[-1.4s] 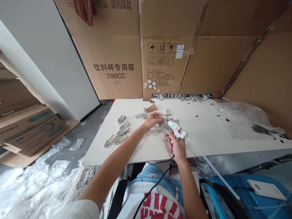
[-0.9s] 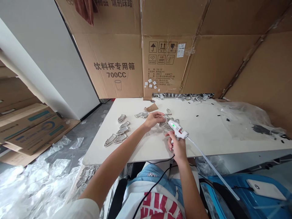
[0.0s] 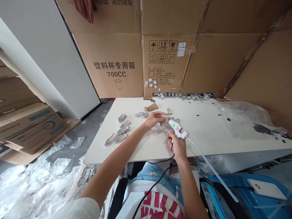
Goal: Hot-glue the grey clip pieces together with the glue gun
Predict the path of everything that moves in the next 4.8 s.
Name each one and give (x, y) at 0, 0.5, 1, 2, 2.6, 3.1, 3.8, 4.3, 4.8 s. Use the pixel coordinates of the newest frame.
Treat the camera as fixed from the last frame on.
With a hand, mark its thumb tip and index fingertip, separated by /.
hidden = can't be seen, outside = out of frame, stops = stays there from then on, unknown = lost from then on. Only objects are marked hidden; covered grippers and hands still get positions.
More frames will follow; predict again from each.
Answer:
grey clip piece: (166, 117) (165, 117) (165, 117) (165, 118) (152, 116) (150, 116) (147, 117) stops
left hand: (168, 120)/(166, 116) (168, 120)/(166, 116) (167, 120)/(166, 115) (167, 120)/(165, 115) (154, 118)/(155, 116) (155, 118)/(155, 116) (159, 124)/(164, 125) (167, 128)/(166, 122) (165, 126)/(166, 121)

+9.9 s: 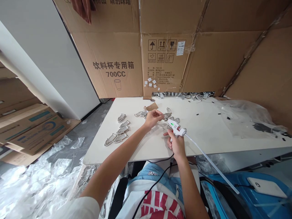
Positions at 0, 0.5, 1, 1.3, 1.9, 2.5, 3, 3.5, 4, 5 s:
grey clip piece: (167, 116) (164, 113) (158, 110) (160, 113) (164, 118) (165, 118) (165, 119) (165, 119) (165, 118) (153, 112)
left hand: (167, 116)/(161, 115) (164, 114)/(160, 111) (163, 111)/(160, 112) (165, 115)/(161, 111) (168, 119)/(165, 115) (168, 119)/(166, 117) (168, 120)/(166, 117) (168, 120)/(166, 117) (168, 119)/(166, 118) (155, 112)/(156, 110)

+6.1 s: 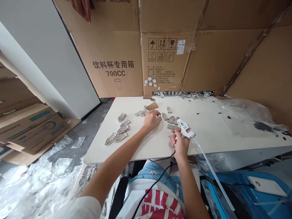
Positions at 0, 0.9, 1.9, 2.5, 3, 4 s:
grey clip piece: (172, 127) (168, 121) (170, 118) (170, 117) stops
left hand: (160, 118)/(161, 117) (168, 124)/(168, 122) (172, 122)/(167, 120) (172, 121)/(167, 120) (172, 121)/(167, 121) (169, 119)/(167, 119)

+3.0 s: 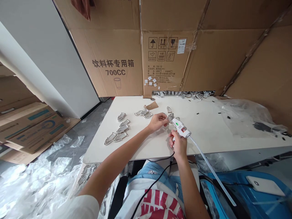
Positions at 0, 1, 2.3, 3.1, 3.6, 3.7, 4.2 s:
left hand: (172, 121)/(167, 120) (169, 119)/(167, 119) (169, 117)/(163, 113) (169, 118)/(163, 114) stops

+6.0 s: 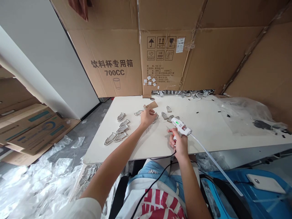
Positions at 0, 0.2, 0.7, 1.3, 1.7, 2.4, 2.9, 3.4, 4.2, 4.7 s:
white hot glue gun: (181, 127) (182, 127) (181, 126) (181, 127) (180, 127) (180, 127) (179, 127) (179, 127) (179, 128) (190, 130)
bunch of grey clip pieces: (119, 131) (119, 131) (119, 131) (119, 131) (119, 131) (118, 132) (118, 132) (117, 134) (83, 147) hidden
left hand: (155, 116)/(154, 114) (155, 116)/(154, 115) (154, 116)/(154, 116) (143, 105)/(141, 107) (123, 116)/(120, 112) (123, 118)/(124, 116) (125, 120)/(123, 114) (133, 135)/(132, 120) (84, 132)/(85, 128) (146, 117)/(146, 114)
right hand: (172, 128)/(173, 132) (172, 128)/(173, 132) (172, 128)/(173, 132) (172, 128)/(173, 132) (172, 128)/(172, 132) (171, 129)/(172, 132) (171, 129)/(172, 132) (171, 129)/(172, 133) (170, 130)/(172, 134) (178, 129)/(178, 132)

